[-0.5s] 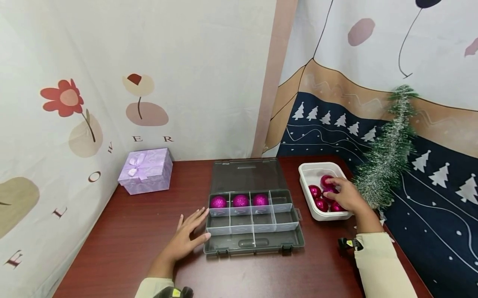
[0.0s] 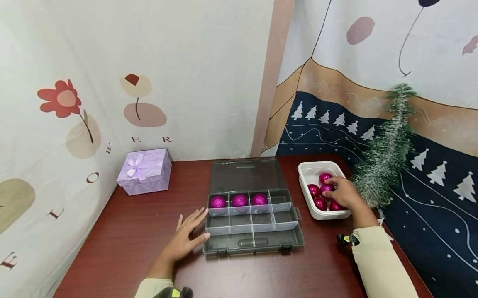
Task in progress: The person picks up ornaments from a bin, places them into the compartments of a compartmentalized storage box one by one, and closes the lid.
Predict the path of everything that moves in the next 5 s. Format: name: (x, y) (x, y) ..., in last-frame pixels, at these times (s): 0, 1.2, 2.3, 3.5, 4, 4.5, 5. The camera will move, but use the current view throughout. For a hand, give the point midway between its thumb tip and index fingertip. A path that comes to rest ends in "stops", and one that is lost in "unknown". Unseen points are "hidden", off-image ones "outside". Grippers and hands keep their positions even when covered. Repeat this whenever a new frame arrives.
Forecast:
glittery magenta ball ornament: (327, 190) (328, 183) (312, 177) (285, 188) (281, 192) (278, 196) (277, 198)
right hand: (320, 189) (321, 182) (310, 176) (281, 185) (276, 189) (274, 193) (272, 195)

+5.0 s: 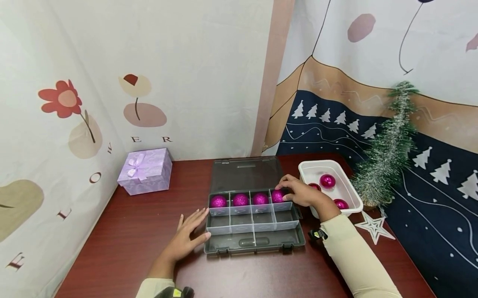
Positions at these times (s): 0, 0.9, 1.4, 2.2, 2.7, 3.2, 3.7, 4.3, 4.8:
shiny pink ball ornament: (314, 187) (314, 187) (314, 187) (314, 187) (315, 189) (315, 188) (317, 183) (321, 176) (319, 174)
right hand: (273, 195) (283, 187) (302, 181) (306, 186) (306, 188) (307, 187) (311, 180) (315, 176) (313, 174)

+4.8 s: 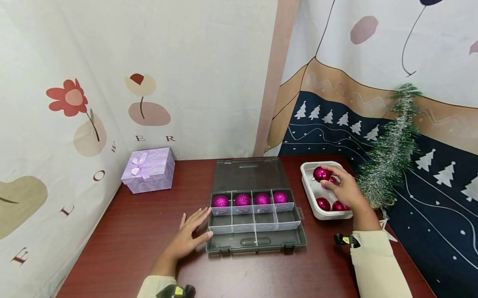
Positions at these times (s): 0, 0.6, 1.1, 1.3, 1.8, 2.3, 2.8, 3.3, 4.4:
shiny pink ball ornament: (321, 174) (310, 175) (299, 178) (293, 181) (282, 182) (267, 186) (249, 193) (234, 200) (222, 214)
right hand: (315, 175) (304, 175) (292, 178) (287, 180) (275, 183) (259, 187) (241, 195) (224, 202) (212, 215)

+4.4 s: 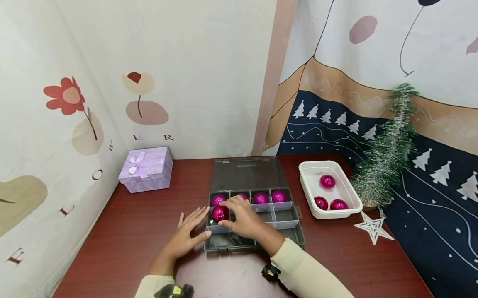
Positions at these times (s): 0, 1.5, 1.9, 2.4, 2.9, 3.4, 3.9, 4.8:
right hand: (211, 214) (229, 203) (247, 194) (268, 186) (291, 178) (305, 173) (312, 174) (313, 179)

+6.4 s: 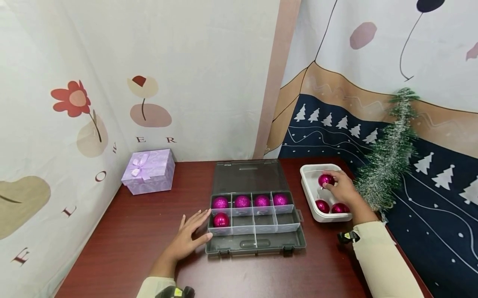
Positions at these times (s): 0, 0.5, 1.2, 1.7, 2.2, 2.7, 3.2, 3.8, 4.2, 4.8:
shiny pink ball ornament: (326, 181) (325, 175) (308, 174) (290, 179) (269, 187) (255, 198) (248, 208) (244, 214) (244, 216) (243, 219)
right hand: (317, 179) (317, 174) (300, 173) (282, 178) (261, 188) (245, 201) (237, 210) (234, 216) stops

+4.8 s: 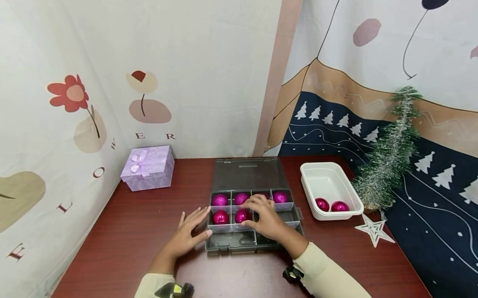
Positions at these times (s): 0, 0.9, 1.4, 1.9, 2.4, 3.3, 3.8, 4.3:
right hand: (233, 217) (254, 207) (274, 198) (302, 187) (314, 189) (313, 199) stops

